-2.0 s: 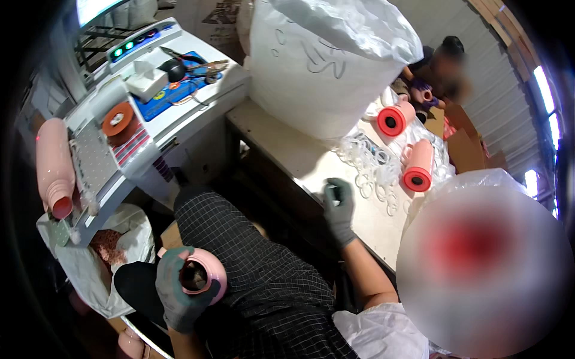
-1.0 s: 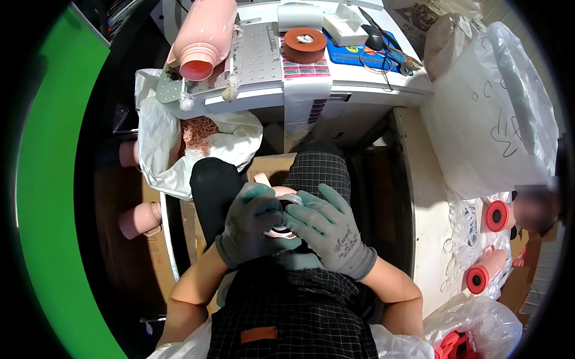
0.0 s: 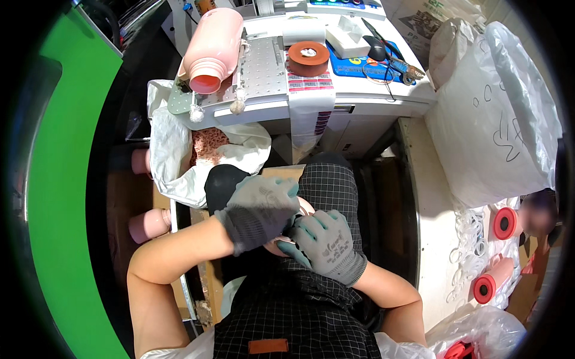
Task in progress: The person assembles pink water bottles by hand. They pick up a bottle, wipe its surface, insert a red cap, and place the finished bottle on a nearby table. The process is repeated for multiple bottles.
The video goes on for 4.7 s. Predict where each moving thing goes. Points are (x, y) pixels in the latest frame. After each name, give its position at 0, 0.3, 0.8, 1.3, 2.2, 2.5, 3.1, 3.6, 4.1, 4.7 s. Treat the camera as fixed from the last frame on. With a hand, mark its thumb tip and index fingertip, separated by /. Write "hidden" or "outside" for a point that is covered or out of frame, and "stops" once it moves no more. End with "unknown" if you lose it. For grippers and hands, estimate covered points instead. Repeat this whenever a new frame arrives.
pink bottle with handle: (289, 229) (297, 252) (297, 241) (297, 241) (310, 238) (311, 244) (293, 234) (288, 239) (355, 182) (217, 51)
pink bottle with handle: (213, 48) (213, 48) (213, 48) (213, 48) (213, 48) (213, 48) (213, 48) (213, 48) (213, 48) (219, 248)
strip of sticker labels: (312, 101) (312, 101) (314, 113) (320, 96) (308, 102) stops
small red and grey sticker: hidden hidden hidden (329, 116) hidden hidden (259, 230) (264, 232) (348, 145) hidden
left hand: (287, 239)/(302, 210) (310, 238)/(318, 211) (302, 145)/(309, 135) (322, 118)/(317, 107) (312, 240)/(310, 231) (328, 278)/(329, 269) (249, 235)/(254, 233) (256, 239)/(245, 240) (231, 139)/(217, 112) (236, 254)/(227, 256)
right hand: (284, 246)/(295, 236) (307, 279)/(313, 264) (338, 138)/(345, 120) (326, 124)/(324, 112) (354, 260)/(330, 271) (384, 243)/(353, 250) (343, 278)/(343, 232) (333, 286)/(340, 234) (419, 239)/(391, 205) (229, 105)/(247, 48)

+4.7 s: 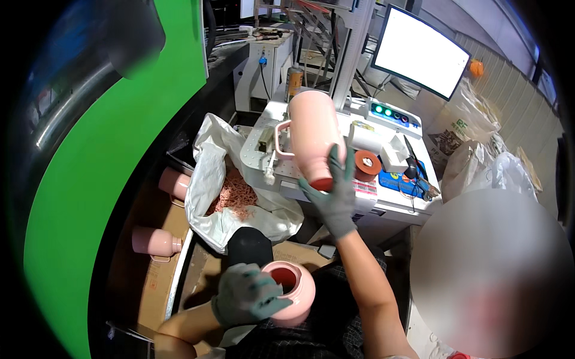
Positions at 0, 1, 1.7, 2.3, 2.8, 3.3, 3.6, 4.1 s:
pink bottle with handle: (314, 136) (300, 131) stops
pink bottle with handle: (287, 293) (301, 285) (326, 321) (340, 319) (326, 319) (329, 322) (332, 324) (334, 319)
red round cap: hidden hidden hidden (376, 297) (365, 317) stops
left hand: (282, 302)/(280, 301) (266, 246)/(265, 223) (276, 299)/(292, 286) (314, 301)/(317, 292) (308, 313)/(310, 299) (307, 324)/(309, 307) (310, 334)/(311, 318) (289, 339)/(289, 326)
right hand: (303, 183)/(337, 146) (414, 318)/(437, 312) unknown

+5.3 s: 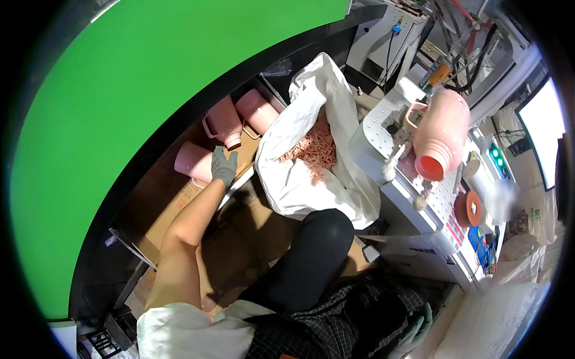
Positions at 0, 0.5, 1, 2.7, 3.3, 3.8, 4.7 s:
pink bottle with handle: (258, 111) (264, 109) (248, 127) (361, 335) (357, 336) (369, 342) (372, 336)
small white wiping cloth: hidden hidden hidden (378, 303) (368, 320) (391, 301) (475, 210)
left hand: (236, 153)/(223, 149) (258, 120)/(254, 119) (227, 142)/(223, 136) (373, 280)/(372, 280) (374, 289)/(368, 290) (371, 292)/(377, 289) (366, 274)/(354, 277)
right hand: (424, 318)/(426, 306) (377, 292)/(379, 284) (363, 294)/(366, 286) (364, 315)/(372, 311) (363, 324)/(369, 320) (392, 304)/(400, 302) (479, 213)/(489, 201)

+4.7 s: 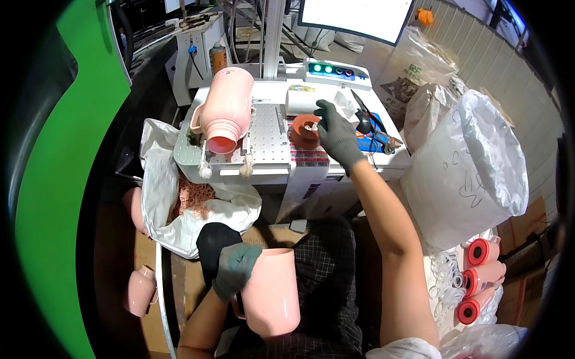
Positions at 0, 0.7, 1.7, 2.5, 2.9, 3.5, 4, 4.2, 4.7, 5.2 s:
pink bottle with handle: (270, 293) (296, 272) (303, 296) (299, 288) (300, 284) (292, 283) (299, 283) (291, 291) (266, 310) (282, 301)
left hand: (257, 251)/(251, 260) (301, 314)/(286, 262) (330, 318)/(344, 295) (331, 318)/(344, 293) (337, 312)/(349, 299) (338, 315)/(353, 297) (335, 313)/(350, 288) (335, 323)/(352, 294) (300, 336)/(309, 305) (278, 319)/(291, 280)
right hand: (316, 125)/(318, 109) (308, 248)/(291, 241) (322, 311)/(321, 306) (322, 308)/(325, 310) (323, 307)/(325, 310) (317, 304)/(316, 301) (317, 311)/(309, 295) (332, 327)/(322, 318) (251, 247)/(252, 210) (357, 274)/(356, 275)

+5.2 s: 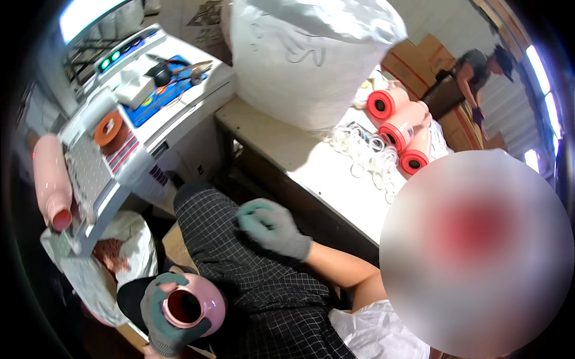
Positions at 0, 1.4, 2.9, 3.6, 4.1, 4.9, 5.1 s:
pink bottle with handle: (194, 305) (196, 282) (211, 282) (211, 282) (211, 282) (209, 281) (196, 290)
small red and grey sticker: hidden hidden hidden (161, 180) (161, 181) (228, 279) (169, 299)
left hand: (209, 321)/(180, 284) (204, 286)/(188, 268) (152, 202)/(141, 199) (152, 189)/(135, 175) (157, 185)/(150, 182) (215, 291)/(211, 284) (166, 303)/(168, 301)
right hand: (247, 226)/(249, 225) (212, 304)/(197, 283) (248, 289)/(233, 267) (168, 186)/(161, 181) (168, 188)/(160, 180) (270, 286)/(255, 248) (260, 303)/(243, 252)

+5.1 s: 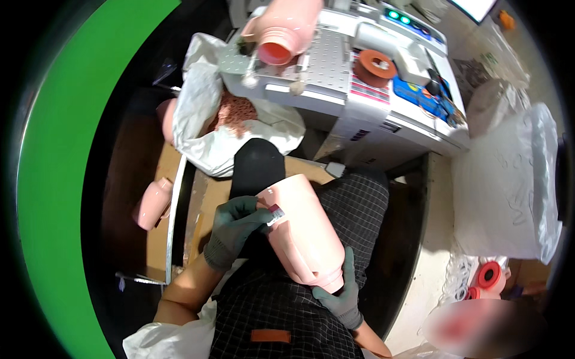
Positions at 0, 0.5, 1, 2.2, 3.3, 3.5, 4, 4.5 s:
pink bottle with handle: (287, 27) (287, 27) (280, 19) (239, 218) (330, 244) (324, 241) (313, 234) (303, 218)
pink bottle with handle: (301, 233) (298, 234) (414, 161) (283, 22) stops
small red and grey sticker: (275, 214) (275, 215) (424, 115) hidden hidden hidden hidden hidden
left hand: (270, 213)/(271, 213) (255, 217)/(240, 209) (266, 77)/(269, 61) (228, 217)/(216, 206) (350, 215)/(347, 204) (341, 224)/(346, 209) (291, 211)/(303, 190) (279, 190)/(286, 179)
right hand: (315, 289)/(351, 248) (313, 289)/(350, 247) (435, 232)/(446, 195) (300, 96)/(329, 70) (343, 245)/(349, 227) (339, 247)/(343, 228) (358, 274)/(371, 260) outside

